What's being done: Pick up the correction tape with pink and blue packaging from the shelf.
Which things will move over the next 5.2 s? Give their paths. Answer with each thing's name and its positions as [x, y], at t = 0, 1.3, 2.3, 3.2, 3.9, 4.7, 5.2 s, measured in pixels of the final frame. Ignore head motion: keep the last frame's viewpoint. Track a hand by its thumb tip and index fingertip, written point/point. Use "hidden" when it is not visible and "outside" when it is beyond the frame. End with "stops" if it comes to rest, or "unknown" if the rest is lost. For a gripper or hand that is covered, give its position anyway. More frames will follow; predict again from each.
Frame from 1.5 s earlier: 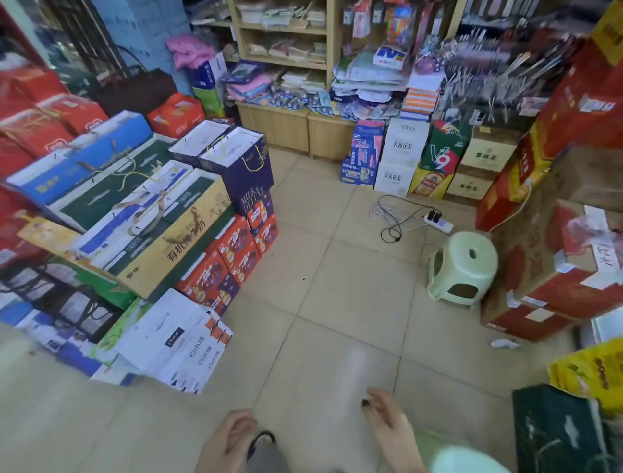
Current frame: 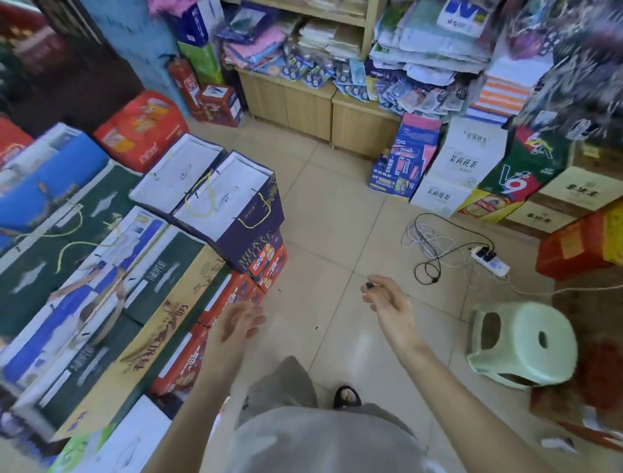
pink correction tape pack: hidden [326, 66] [326, 66] [326, 66] [323, 64] [324, 58] [294, 56]
blue-green correction tape pack: hidden hidden [287, 45] [287, 45] [286, 43] [298, 44] [298, 60]
left hand: [249, 311]/[258, 307] [284, 68]/[287, 71] outside outside [288, 46]/[284, 44] [294, 48]/[293, 43] [298, 53]/[296, 56]
right hand: [362, 289]/[362, 282] [354, 53]/[352, 52] outside [307, 4]/[307, 9] [318, 62]/[330, 64] [317, 54]/[325, 59] [306, 52]/[308, 56]

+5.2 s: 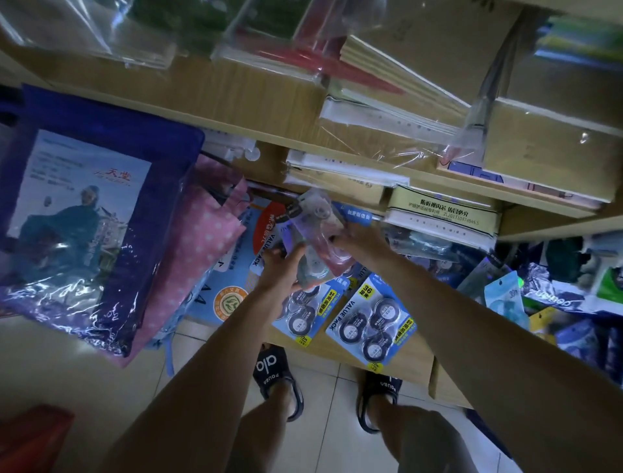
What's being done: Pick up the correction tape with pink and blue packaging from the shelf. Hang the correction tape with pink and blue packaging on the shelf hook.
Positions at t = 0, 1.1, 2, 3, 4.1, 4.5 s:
pink correction tape pack: [323, 232] [385, 272] [419, 254] [516, 324] hidden hidden
blue-green correction tape pack: [482, 278] [482, 278] [471, 293] outside hidden hidden
left hand: [304, 245]/[297, 249] [404, 264]/[390, 274] [450, 250]/[416, 250] outside/[531, 311] unknown
right hand: [329, 241]/[333, 239] [404, 282]/[396, 286] [462, 309]/[500, 328] outside unknown

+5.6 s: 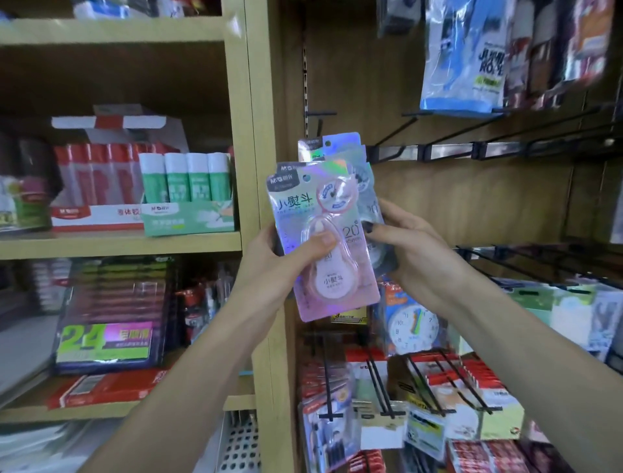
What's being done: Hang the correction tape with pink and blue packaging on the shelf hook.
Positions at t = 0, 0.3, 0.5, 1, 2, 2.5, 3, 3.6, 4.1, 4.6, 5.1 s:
pink correction tape pack: [324, 242] [322, 242] [328, 239] [338, 243] [341, 217] [357, 250] [345, 245] [336, 230] [334, 222] [335, 228] [338, 262]
blue-green correction tape pack: [360, 195] [353, 194] [358, 189] [366, 193] [332, 170] [383, 198] [361, 178] [348, 168] [339, 174] [333, 179] [338, 191]
left hand: [339, 244]/[325, 220] [333, 234]/[322, 219] [334, 230]/[327, 215] [345, 235]/[335, 220] [346, 202]/[335, 208] [367, 242]/[334, 223] [348, 238]/[336, 216] [343, 213]/[340, 198] [346, 206]/[345, 207] [343, 213]/[341, 224] [346, 240]/[345, 248]
right hand: [360, 231]/[345, 202] [354, 233]/[338, 201] [359, 231]/[340, 200] [362, 236]/[342, 211] [347, 210]/[345, 218] [374, 230]/[367, 229] [352, 212]/[346, 201] [340, 189]/[337, 187] [326, 185]/[329, 205] [342, 192]/[328, 223] [330, 235]/[327, 234]

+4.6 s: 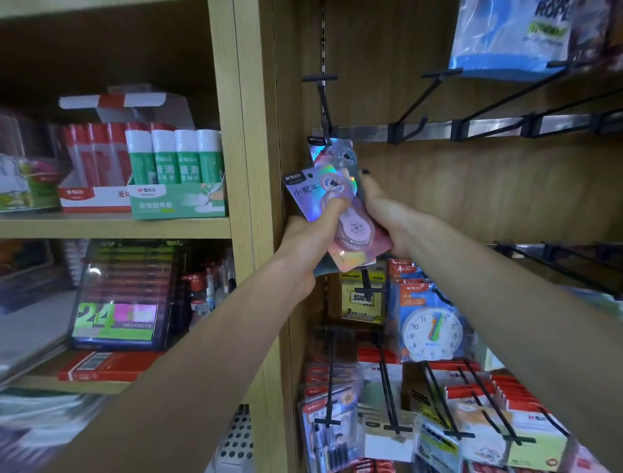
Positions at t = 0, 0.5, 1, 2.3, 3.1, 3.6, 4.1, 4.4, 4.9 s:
pink correction tape pack: [341, 216] [342, 255] [351, 265] [347, 242] [343, 225] [344, 216] [344, 211] [347, 222] [340, 222]
pink correction tape pack: hidden hidden [309, 196] [337, 150] [333, 138] [330, 134] [332, 160] [333, 160] hidden
blue-green correction tape pack: hidden hidden hidden hidden hidden hidden [349, 255] [349, 268] [293, 181]
blue-green correction tape pack: [337, 159] [342, 174] [342, 174] hidden hidden hidden hidden hidden hidden
left hand: [349, 200]/[349, 212] [350, 230]/[351, 240] [356, 240]/[328, 233] [357, 237]/[332, 189] [351, 212]/[323, 161] [355, 191]/[321, 160] [356, 190]/[341, 192] [357, 201]/[328, 198] [353, 214]/[320, 171]
right hand: [352, 175]/[335, 210] [335, 224]/[334, 223] [338, 230]/[336, 227] [352, 202]/[347, 188] [349, 184]/[341, 175] [346, 180]/[335, 175] [337, 194]/[336, 201] [335, 196]/[331, 206] [342, 191]/[333, 213]

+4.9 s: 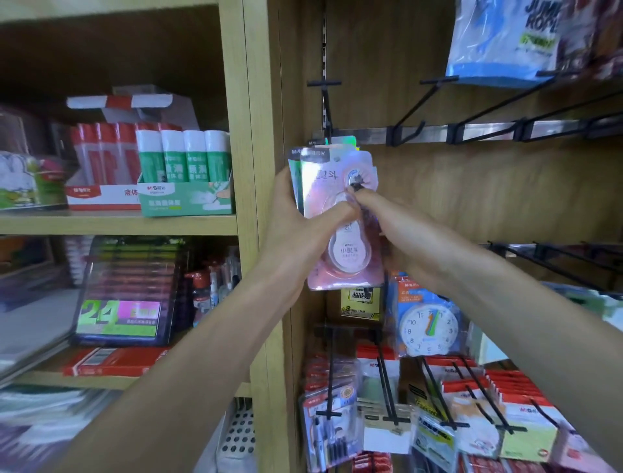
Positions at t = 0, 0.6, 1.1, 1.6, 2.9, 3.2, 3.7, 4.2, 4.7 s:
pink correction tape pack: [343, 219] [348, 224] [338, 224] [338, 215] [331, 185] [332, 180] [333, 178] [334, 180] [332, 184]
blue-green correction tape pack: [298, 180] [342, 145] [330, 141] [330, 143] hidden hidden hidden hidden hidden
left hand: [355, 212]/[324, 171] [358, 216]/[311, 158] [347, 215]/[319, 162] [346, 201]/[323, 166] [337, 205]/[323, 181] [339, 194]/[324, 174] [338, 188]/[322, 174] [340, 189]/[318, 195] [340, 220]/[317, 203]
right hand: [345, 190]/[336, 211] [356, 193]/[342, 193] [348, 195]/[335, 191] [347, 189]/[334, 185] [344, 184]/[343, 181] [348, 178]/[345, 168] [348, 173]/[347, 163] [337, 176]/[343, 179] [346, 194]/[354, 204]

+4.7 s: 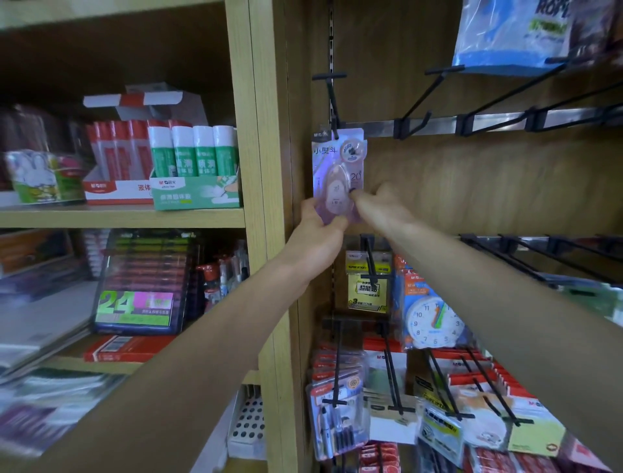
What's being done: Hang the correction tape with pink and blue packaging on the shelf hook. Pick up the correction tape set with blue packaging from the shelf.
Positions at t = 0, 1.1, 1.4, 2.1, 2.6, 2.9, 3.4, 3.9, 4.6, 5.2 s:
pink correction tape pack: [338, 178] hidden hidden hidden hidden hidden hidden hidden hidden [329, 222]
blue correction tape value pack: hidden outside outside outside outside outside outside outside outside [361, 404]
blue correction tape value pack: hidden outside outside outside outside outside hidden hidden outside [365, 368]
left hand: [346, 213]/[324, 197] outside outside outside outside outside outside outside outside outside/[329, 442]
right hand: [352, 188]/[360, 197] outside outside outside outside outside outside outside outside outside

